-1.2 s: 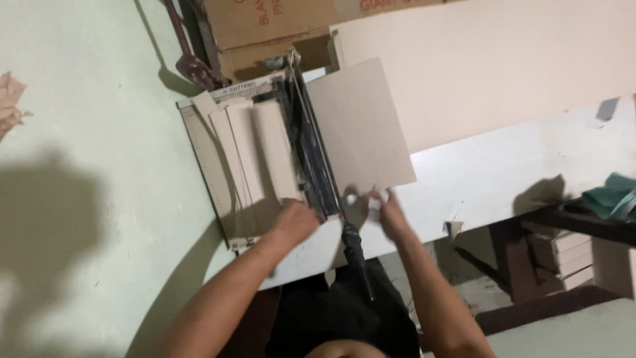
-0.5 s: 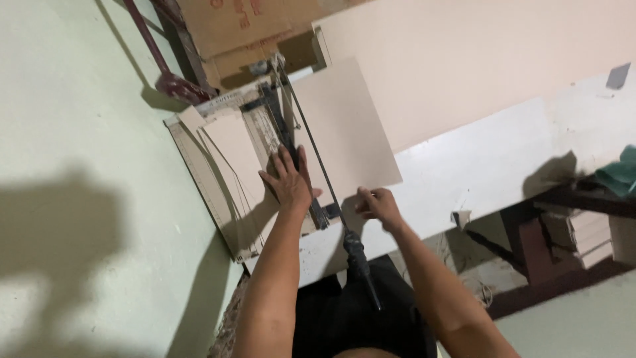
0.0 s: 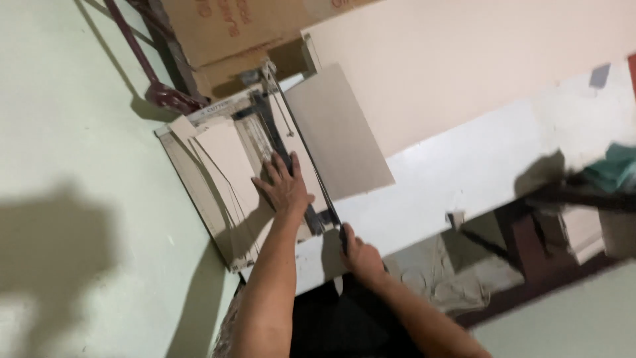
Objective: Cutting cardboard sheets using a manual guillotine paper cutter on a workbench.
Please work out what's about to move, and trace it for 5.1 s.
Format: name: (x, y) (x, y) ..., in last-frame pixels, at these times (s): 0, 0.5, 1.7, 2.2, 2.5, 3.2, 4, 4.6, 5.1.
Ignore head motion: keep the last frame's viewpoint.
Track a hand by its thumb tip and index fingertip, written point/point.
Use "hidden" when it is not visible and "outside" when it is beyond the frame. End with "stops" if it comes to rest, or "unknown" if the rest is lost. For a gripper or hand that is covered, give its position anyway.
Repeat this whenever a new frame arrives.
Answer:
beige cardboard sheet: (336, 135) (336, 138) (321, 143) (325, 140) (325, 143) (314, 149) (325, 145) (323, 148) (305, 152)
beige cardboard strip: hidden (275, 158) (236, 160) (236, 160) hidden hidden hidden hidden hidden
beige cardboard strip: hidden hidden hidden (298, 153) (262, 173) (240, 165) (240, 165) hidden hidden
beige cardboard strip: hidden hidden hidden hidden hidden hidden (299, 150) (246, 169) (238, 164)
left hand: (312, 197)/(289, 153) (305, 215)/(304, 228) (313, 198)/(291, 149) (330, 200)/(317, 187) (307, 237)/(303, 240) (319, 194)/(293, 152) (317, 196)/(295, 153) (284, 241)/(293, 235) (312, 192)/(292, 161)
right hand: (342, 252)/(346, 222) (376, 181)/(387, 155) (339, 263)/(352, 222) (344, 264)/(354, 223) (369, 185)/(372, 158) (358, 187)/(354, 168) (351, 261)/(351, 224) (364, 190)/(360, 167) (344, 196)/(339, 173)

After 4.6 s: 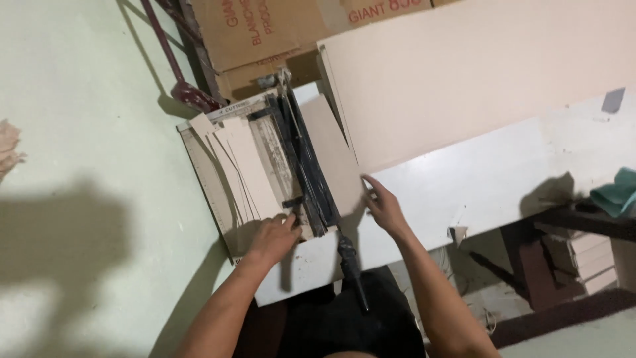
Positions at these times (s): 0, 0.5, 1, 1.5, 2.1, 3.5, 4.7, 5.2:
beige cardboard sheet: (331, 154) (313, 156) (316, 153) (331, 155) (330, 154) (309, 160) (255, 169) (256, 173)
beige cardboard strip: hidden hidden hidden (307, 160) (252, 162) (247, 161) hidden hidden
left hand: (285, 238)/(294, 234) (315, 194)/(299, 163) (316, 197)/(296, 163) (312, 183)/(318, 183) (283, 224)/(288, 220) (316, 199)/(298, 154) (295, 240)/(296, 242) (288, 240)/(289, 226)
right hand: (366, 197)/(364, 175) (347, 202)/(344, 180) (328, 261)/(346, 225) (347, 244)/(349, 228) (350, 199)/(355, 197) (327, 264)/(342, 234) (415, 340)/(394, 280) unknown

